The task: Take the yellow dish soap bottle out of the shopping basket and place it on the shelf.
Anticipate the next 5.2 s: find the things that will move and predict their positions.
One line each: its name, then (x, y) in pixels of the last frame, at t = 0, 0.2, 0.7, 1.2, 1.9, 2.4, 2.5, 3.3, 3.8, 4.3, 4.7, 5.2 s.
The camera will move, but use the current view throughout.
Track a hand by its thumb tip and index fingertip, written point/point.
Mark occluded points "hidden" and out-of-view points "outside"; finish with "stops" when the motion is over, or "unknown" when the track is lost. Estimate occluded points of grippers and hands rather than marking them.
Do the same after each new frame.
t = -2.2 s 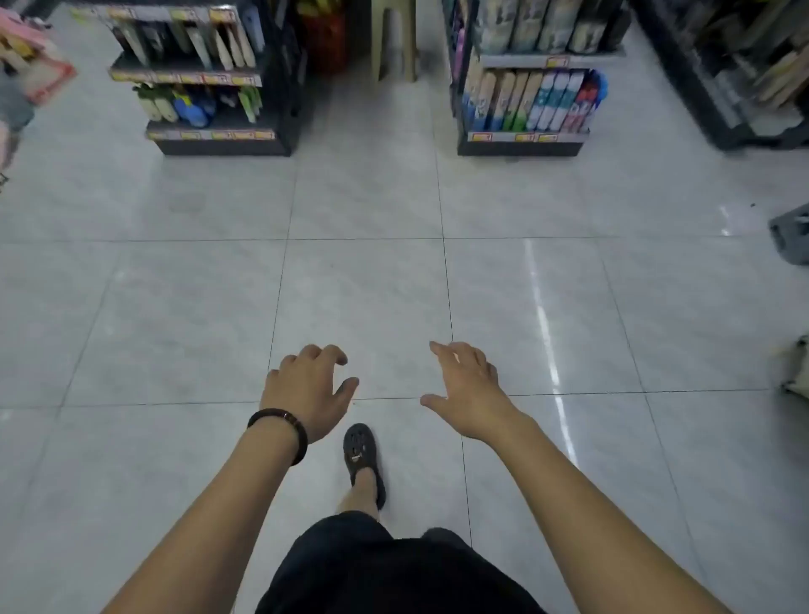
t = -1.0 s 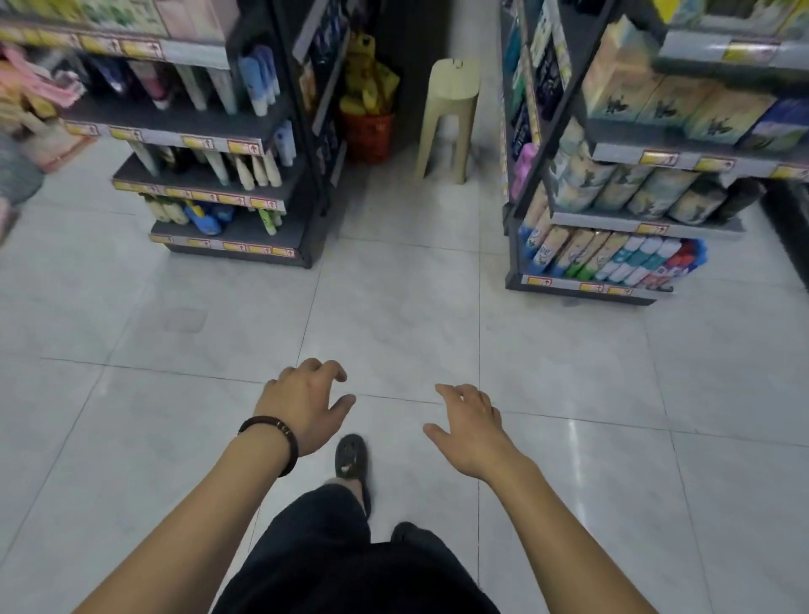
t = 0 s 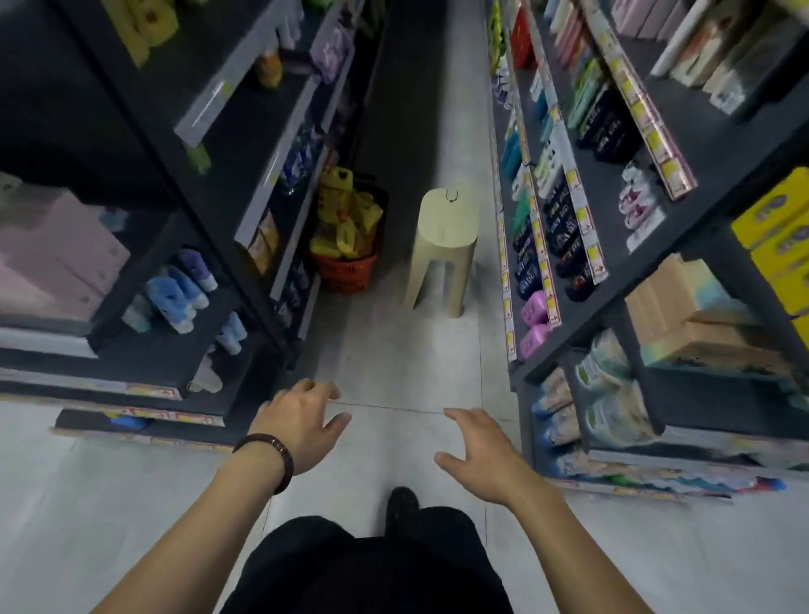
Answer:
yellow dish soap jug with yellow label and orange pump: (335, 196) (335, 196) (335, 196) (335, 196) (335, 196) (335, 196) (335, 196) (335, 196) (335, 196) (337, 192) (334, 193) (337, 170)
yellow dish soap jug with yellow label and orange pump: (367, 215) (367, 215) (367, 215) (367, 215) (367, 215) (367, 215) (367, 215) (367, 215) (367, 215) (367, 215) (360, 204) (361, 194)
left hand: (349, 411)/(338, 395) (362, 335)/(351, 324) (373, 201)/(365, 201) (382, 141)/(373, 146) (350, 114)/(343, 118) (339, 113)/(325, 124) (337, 108)/(320, 124) (349, 174)/(334, 184) (374, 187)/(351, 187) (355, 183)/(337, 176) (340, 181)/(330, 183) (331, 161)/(331, 165)
right hand: (437, 453)/(448, 409) (440, 359)/(448, 326) (435, 222)/(444, 210) (435, 155)/(437, 150) (404, 108)/(404, 104) (346, 90)/(347, 97) (346, 95)/(348, 107) (339, 165)/(341, 169) (365, 174)/(354, 174) (362, 183)/(351, 170) stops

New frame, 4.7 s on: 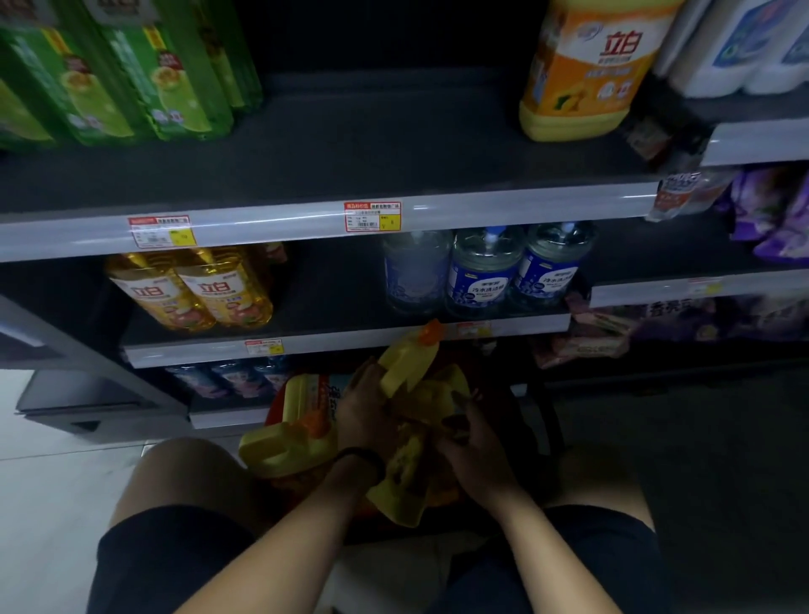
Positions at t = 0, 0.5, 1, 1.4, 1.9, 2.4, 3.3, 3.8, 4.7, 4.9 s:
yellow dish soap jug with yellow label and orange pump: (398, 384) (364, 368) (317, 254) outside hidden outside outside hidden hidden hidden
yellow dish soap jug with yellow label and orange pump: (418, 453) (411, 453) (406, 519) hidden hidden hidden hidden hidden (416, 443) (411, 447)
left hand: (404, 388)/(391, 365) (339, 345)/(329, 350) (122, 39)/(177, 69) unknown
right hand: (426, 428)/(438, 392) (417, 440)/(443, 400) (314, 262)/(357, 177) unknown

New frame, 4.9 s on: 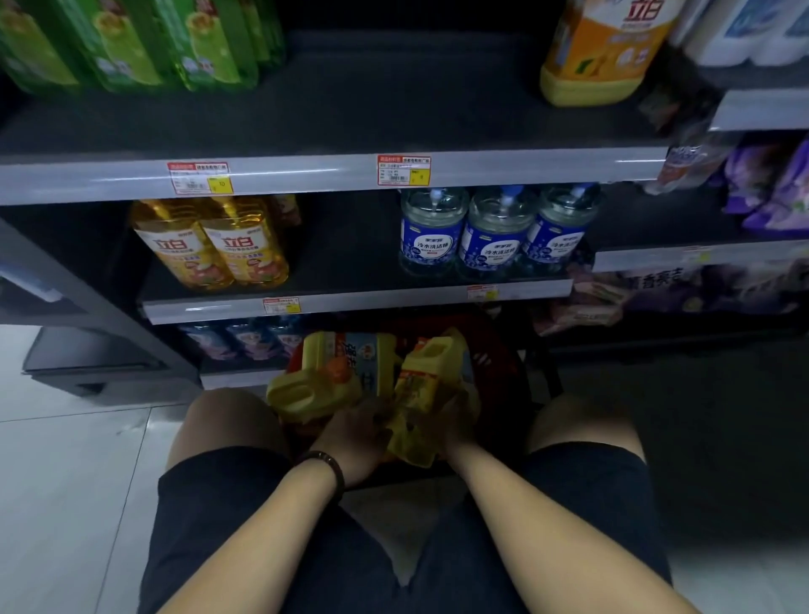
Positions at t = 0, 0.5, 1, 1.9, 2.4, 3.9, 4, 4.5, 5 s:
yellow dish soap jug with yellow label and orange pump: (427, 396) (401, 376) (361, 349) hidden hidden outside stops
yellow dish soap jug with yellow label and orange pump: (312, 400) (312, 400) (312, 400) (312, 400) (312, 400) (312, 400) (312, 400) (312, 400) (323, 423)
left hand: (390, 423)/(397, 412) (396, 390)/(393, 376) (379, 345)/(363, 328) unknown
right hand: (405, 409)/(464, 388) (392, 391)/(424, 371) (386, 420)/(382, 383) unknown

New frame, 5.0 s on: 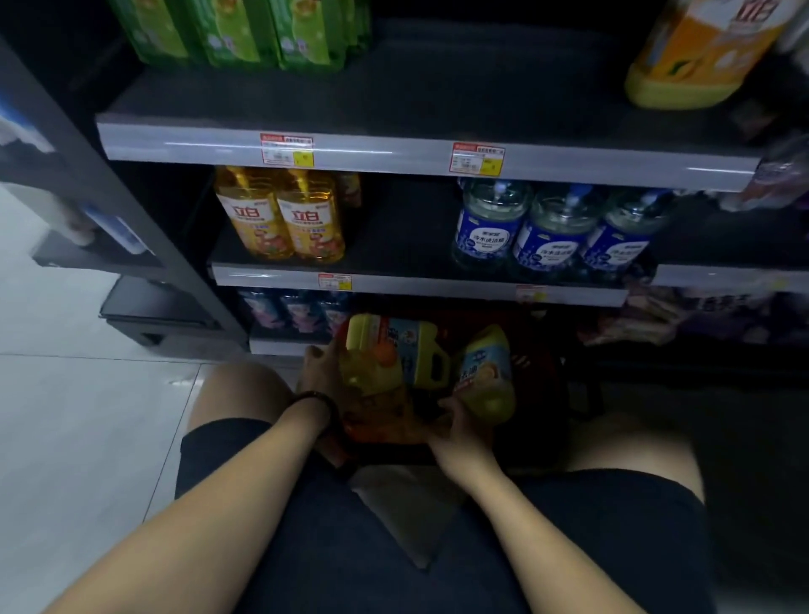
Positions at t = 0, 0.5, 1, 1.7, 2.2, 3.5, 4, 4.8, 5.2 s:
yellow dish soap jug with yellow label and orange pump: (373, 390) (395, 395) (436, 399) outside hidden outside outside stops
left hand: (361, 390)/(344, 340) (399, 382)/(385, 361) (414, 307)/(380, 314) (484, 38)/(452, 14) unknown
right hand: (418, 423)/(434, 399) (417, 423)/(441, 398) (421, 395)/(438, 336) outside outside outside outside (500, 398)/(510, 399) (470, 389)/(495, 391)

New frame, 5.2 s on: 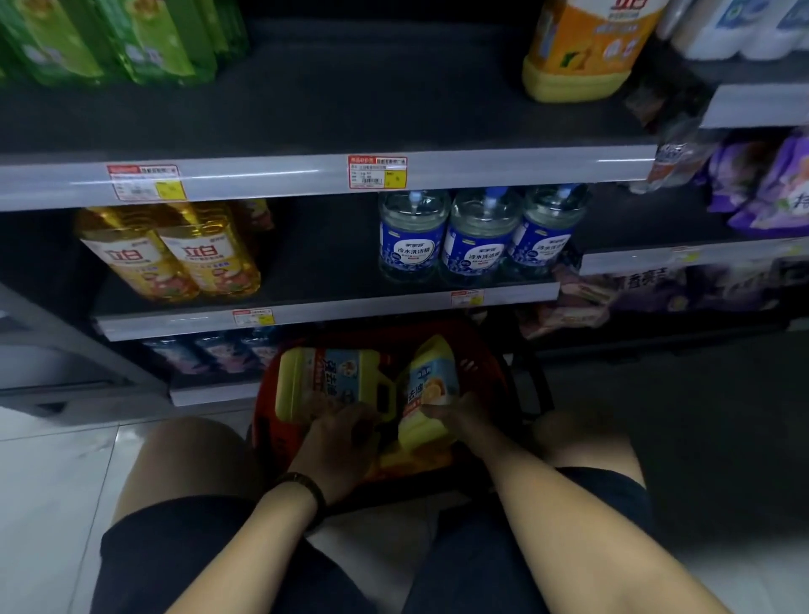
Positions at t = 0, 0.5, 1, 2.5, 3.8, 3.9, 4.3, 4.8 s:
yellow dish soap jug with blue label and red cap: (427, 395) (434, 397) (429, 364) outside outside outside stops
left hand: (374, 431)/(382, 418) (380, 420)/(384, 405) (402, 390)/(388, 363) unknown
right hand: (418, 412)/(445, 406) (427, 406)/(461, 397) (425, 398)/(457, 362) unknown

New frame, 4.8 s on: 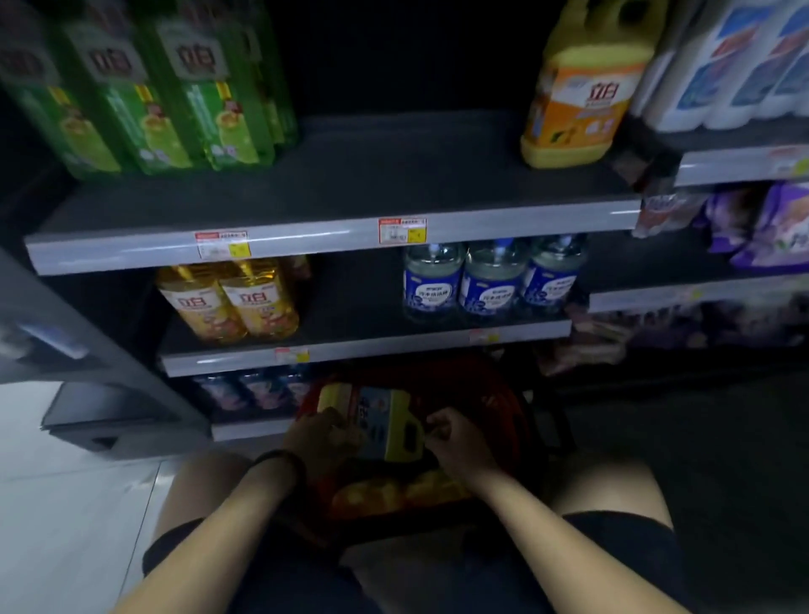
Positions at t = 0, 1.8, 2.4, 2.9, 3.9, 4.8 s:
yellow dish soap jug with blue label and red cap: (368, 423) (384, 437) (474, 311) hidden outside outside
left hand: (357, 444)/(345, 426) (394, 438)/(369, 399) (442, 298)/(392, 264) outside outside outside
right hand: (421, 434)/(425, 423) (410, 454)/(426, 445) (435, 347)/(462, 291) (594, 64)/outside outside outside

